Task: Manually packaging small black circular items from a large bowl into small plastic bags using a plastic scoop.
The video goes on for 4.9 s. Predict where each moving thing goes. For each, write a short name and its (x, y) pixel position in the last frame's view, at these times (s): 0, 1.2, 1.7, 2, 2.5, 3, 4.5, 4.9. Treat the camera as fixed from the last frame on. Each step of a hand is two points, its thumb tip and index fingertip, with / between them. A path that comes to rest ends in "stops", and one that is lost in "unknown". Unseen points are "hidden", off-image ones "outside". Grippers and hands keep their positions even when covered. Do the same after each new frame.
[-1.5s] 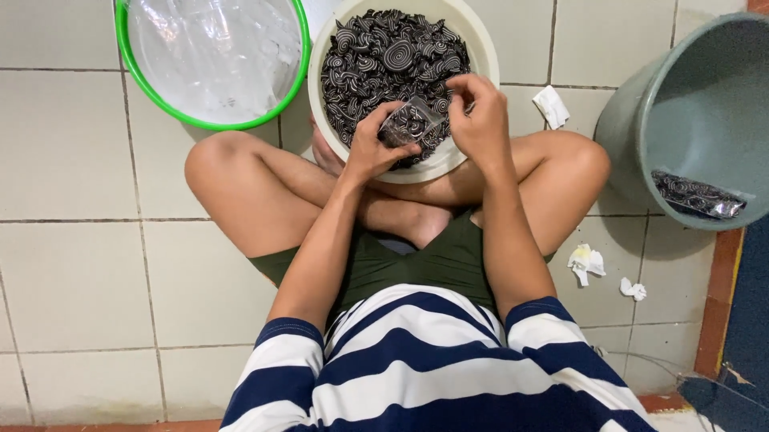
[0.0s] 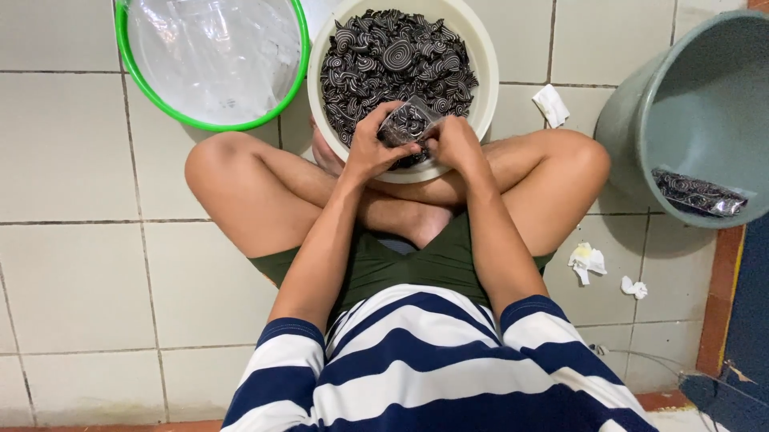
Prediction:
right hand: (430, 142)/(430, 141) (438, 136)/(414, 125) (459, 115)/(442, 95) (420, 162)/(427, 152) (429, 145)/(433, 139) (451, 100)/(452, 89) (444, 135)/(418, 117) (434, 144)/(403, 128)

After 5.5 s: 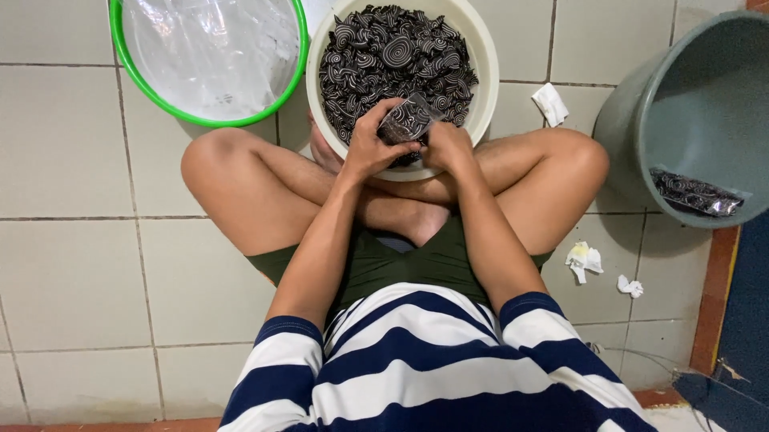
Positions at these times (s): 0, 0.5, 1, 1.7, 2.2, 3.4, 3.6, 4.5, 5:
right hand: (428, 159)/(429, 147) (415, 154)/(425, 147) (411, 148)/(425, 137) (447, 98)/(447, 80) (431, 113)/(417, 101) (439, 134)/(431, 118) (420, 152)/(428, 147) (417, 151)/(421, 146) (413, 162)/(424, 151)

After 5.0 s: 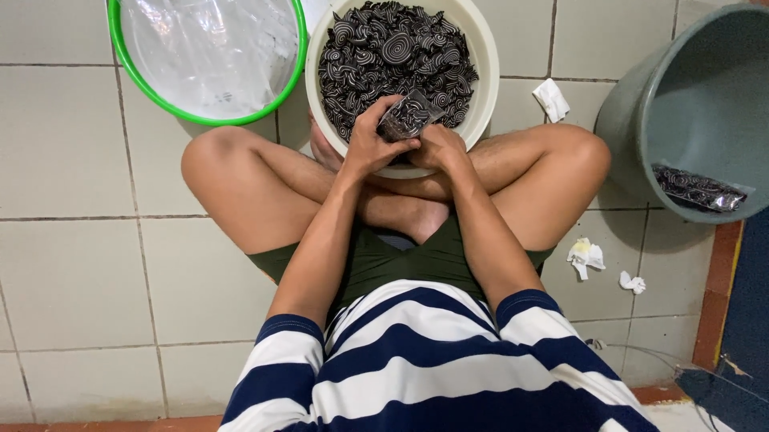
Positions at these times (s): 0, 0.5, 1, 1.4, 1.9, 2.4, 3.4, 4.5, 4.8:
right hand: (412, 159)/(423, 147) (422, 147)/(425, 144) (433, 111)/(429, 103) (429, 116)/(420, 111) (443, 115)/(412, 103) (421, 159)/(423, 152) (417, 153)/(418, 143) (441, 103)/(437, 95) (437, 105)/(436, 90)

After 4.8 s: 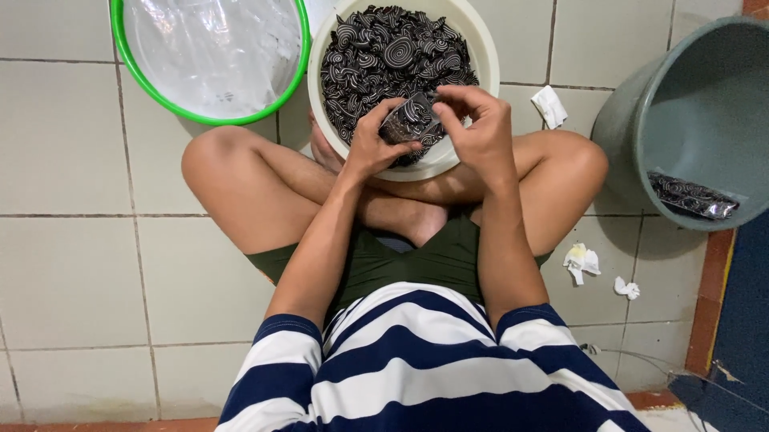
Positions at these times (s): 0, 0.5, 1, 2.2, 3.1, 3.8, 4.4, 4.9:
clear plastic bag filled with black spiral snacks: (410, 119) (408, 118) (408, 117) (407, 117) (412, 117) (414, 118) outside (712, 103)
left hand: (425, 149)/(410, 107) (426, 148)/(411, 106) (427, 146)/(411, 106) (426, 147)/(411, 104) (426, 148)/(411, 104) (428, 152)/(410, 96) (425, 146)/(401, 85) (417, 143)/(399, 90)
right hand: (440, 108)/(439, 93) (443, 123)/(436, 113) (419, 155)/(418, 146) (434, 111)/(425, 99) (453, 116)/(439, 109) (437, 132)/(431, 132) outside (708, 111)/(708, 118)

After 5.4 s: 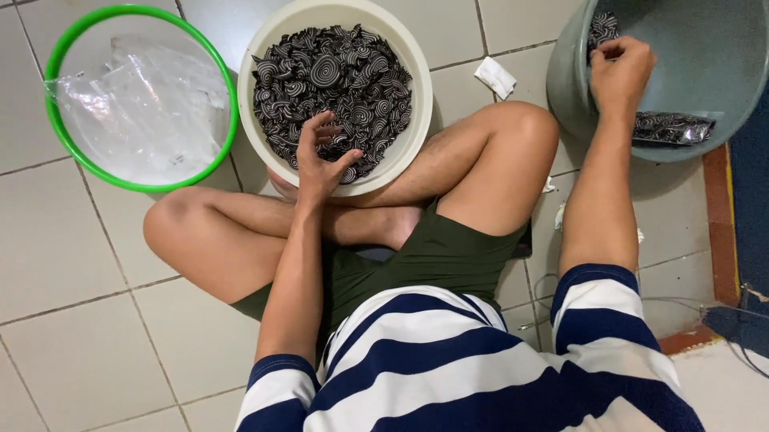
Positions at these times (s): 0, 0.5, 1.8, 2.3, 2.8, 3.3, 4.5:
clear plastic bag filled with black spiral snacks: (603, 32) (577, 40) stops
empty clear plastic bag: hidden hidden hidden (298, 131) (338, 136) (319, 133) (325, 129)
left hand: (362, 156)/(329, 114) (362, 154)/(328, 114) (190, 105)/(103, 100) (308, 142)/(284, 137) (382, 187)/(302, 124) (346, 153)/(292, 103) (352, 153)/(301, 105)
right hand: (601, 53)/(601, 51) (601, 57)/(619, 37) (420, 100)/(421, 74) (334, 169)/(335, 137) (374, 134)/(366, 125) (355, 92)/(346, 84) (356, 142)/(343, 118)

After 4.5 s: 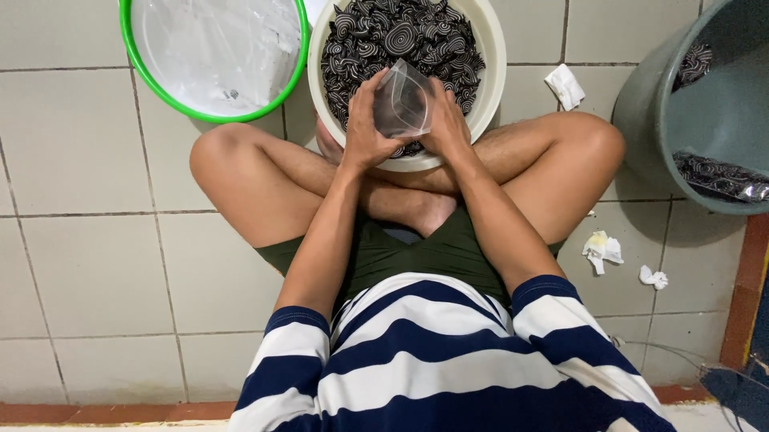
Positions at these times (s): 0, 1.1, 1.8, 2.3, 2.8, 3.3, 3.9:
right hand: (422, 123)/(415, 94) (420, 102)/(418, 96) (431, 84)/(425, 62) (449, 92)/(445, 67) (442, 108)/(438, 102) (445, 84)/(440, 79) (461, 84)/(450, 63)

